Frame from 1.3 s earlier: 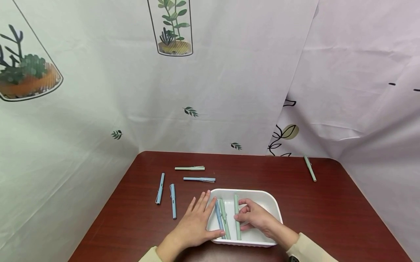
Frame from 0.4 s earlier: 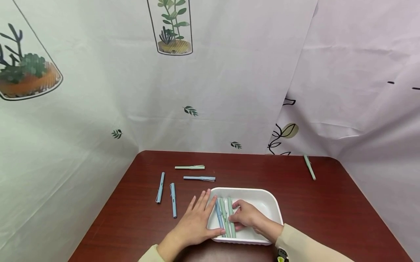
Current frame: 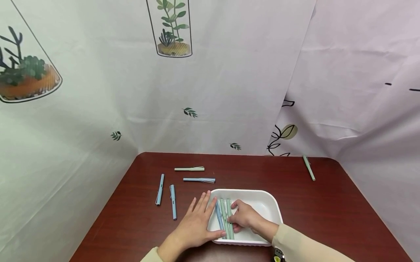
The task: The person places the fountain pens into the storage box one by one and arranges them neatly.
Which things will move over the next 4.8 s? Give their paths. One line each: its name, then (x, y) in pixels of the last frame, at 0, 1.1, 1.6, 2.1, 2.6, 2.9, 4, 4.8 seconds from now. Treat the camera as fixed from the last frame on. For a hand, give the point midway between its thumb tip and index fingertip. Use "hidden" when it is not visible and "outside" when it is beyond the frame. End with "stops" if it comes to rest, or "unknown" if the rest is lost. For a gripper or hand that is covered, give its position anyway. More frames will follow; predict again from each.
right hand: (227, 219) (240, 212) (251, 198) (265, 186) (276, 180) (283, 175) (302, 165) (307, 167)

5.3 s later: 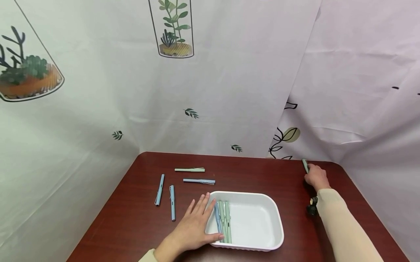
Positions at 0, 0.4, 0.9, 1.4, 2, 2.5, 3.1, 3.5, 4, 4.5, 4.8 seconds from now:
light green fountain pen: (308, 171) (306, 174) (305, 175) (298, 178) (292, 190) (285, 199) (277, 204) (270, 208) (264, 211) (258, 215) (255, 217)
right hand: (310, 172) (309, 175) (304, 175) (297, 178) (290, 190) (282, 198) (273, 203) (267, 206) (261, 209) (255, 214) (252, 215)

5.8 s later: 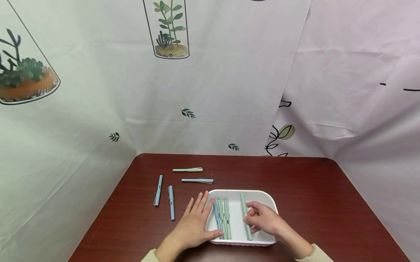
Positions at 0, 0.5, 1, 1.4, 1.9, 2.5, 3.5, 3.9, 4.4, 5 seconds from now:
light green fountain pen: (246, 217) (242, 218) (238, 218) (236, 219) stops
right hand: (243, 216) (239, 218) (235, 219) (232, 220) (230, 223) (230, 225) (237, 220) (243, 215) (251, 210) (264, 209)

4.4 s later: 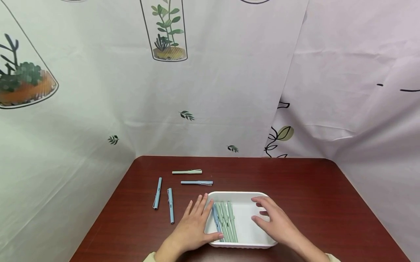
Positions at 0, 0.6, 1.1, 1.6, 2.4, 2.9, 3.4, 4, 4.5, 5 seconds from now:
right hand: (250, 212) (263, 211) (263, 217) stops

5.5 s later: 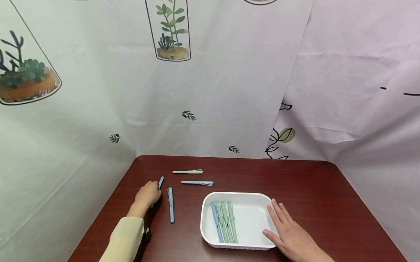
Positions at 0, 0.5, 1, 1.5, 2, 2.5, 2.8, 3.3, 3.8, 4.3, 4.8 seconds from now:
light blue fountain pen: (157, 191) (157, 186) (170, 186) (189, 187) (203, 189) (209, 190) (211, 190) (215, 194) (222, 200) (235, 208) (245, 214)
left hand: (153, 190) (154, 185) (170, 184) (187, 190) (196, 193) (201, 192) (200, 191) (207, 185) (218, 187) (233, 193) (244, 199)

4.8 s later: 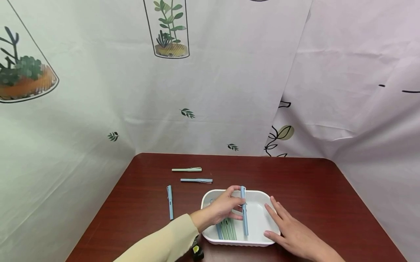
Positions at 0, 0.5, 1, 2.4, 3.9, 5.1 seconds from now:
light blue fountain pen: (244, 211) (252, 214) (257, 217) (259, 220) stops
left hand: (243, 197) (251, 202) (256, 209) (254, 216) (197, 182) (195, 180)

